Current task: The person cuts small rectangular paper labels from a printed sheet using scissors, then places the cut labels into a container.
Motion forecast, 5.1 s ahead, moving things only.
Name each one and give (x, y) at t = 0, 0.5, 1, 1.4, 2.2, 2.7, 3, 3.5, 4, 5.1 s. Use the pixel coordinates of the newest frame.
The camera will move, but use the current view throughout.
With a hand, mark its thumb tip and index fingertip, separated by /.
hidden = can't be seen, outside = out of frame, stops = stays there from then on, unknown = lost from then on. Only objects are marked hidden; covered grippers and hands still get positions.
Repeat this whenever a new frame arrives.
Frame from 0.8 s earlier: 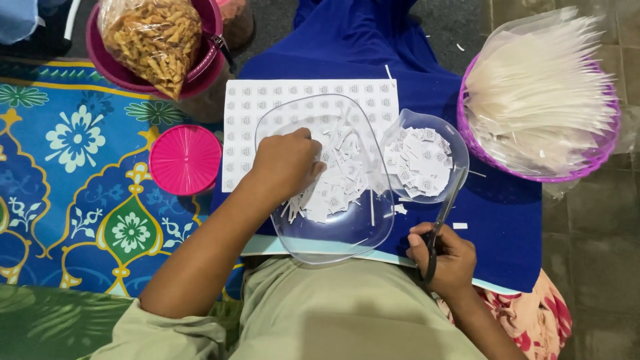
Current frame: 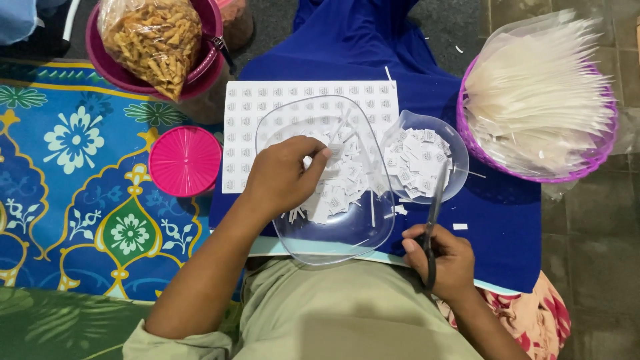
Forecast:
black-handled scissors: (431, 224) (400, 171) (409, 162) (423, 168) (392, 212) (392, 220) (391, 220) (390, 218) (392, 224) (402, 214)
small printed paper label: (332, 152) (353, 188) (363, 191) (379, 188) (362, 173) (367, 174) (367, 174) (363, 172) (360, 173) (354, 174)
left hand: (323, 156)/(321, 157) (340, 184)/(344, 188) (343, 195)/(341, 188) (331, 182)/(339, 180) (350, 176)/(332, 153) (359, 179)/(331, 153) (358, 178)/(330, 155) (354, 176)/(342, 159) (351, 177)/(336, 148) (351, 183)/(328, 158)
right hand: (406, 245)/(407, 236) (375, 194)/(379, 182) (382, 181)/(385, 180) (393, 191)/(393, 193) (377, 269)/(378, 238) (375, 276)/(380, 250) (375, 275)/(383, 252) (374, 271)/(381, 250) (382, 279)/(382, 251) (383, 255)/(385, 236)

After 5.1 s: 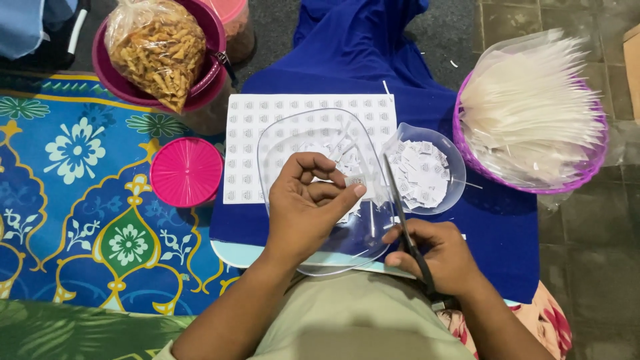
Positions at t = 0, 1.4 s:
small printed paper label: (357, 184) (376, 183)
left hand: (355, 193)/(331, 168) (371, 187)/(368, 183)
right hand: (385, 263)/(387, 245) (386, 255)/(393, 233)

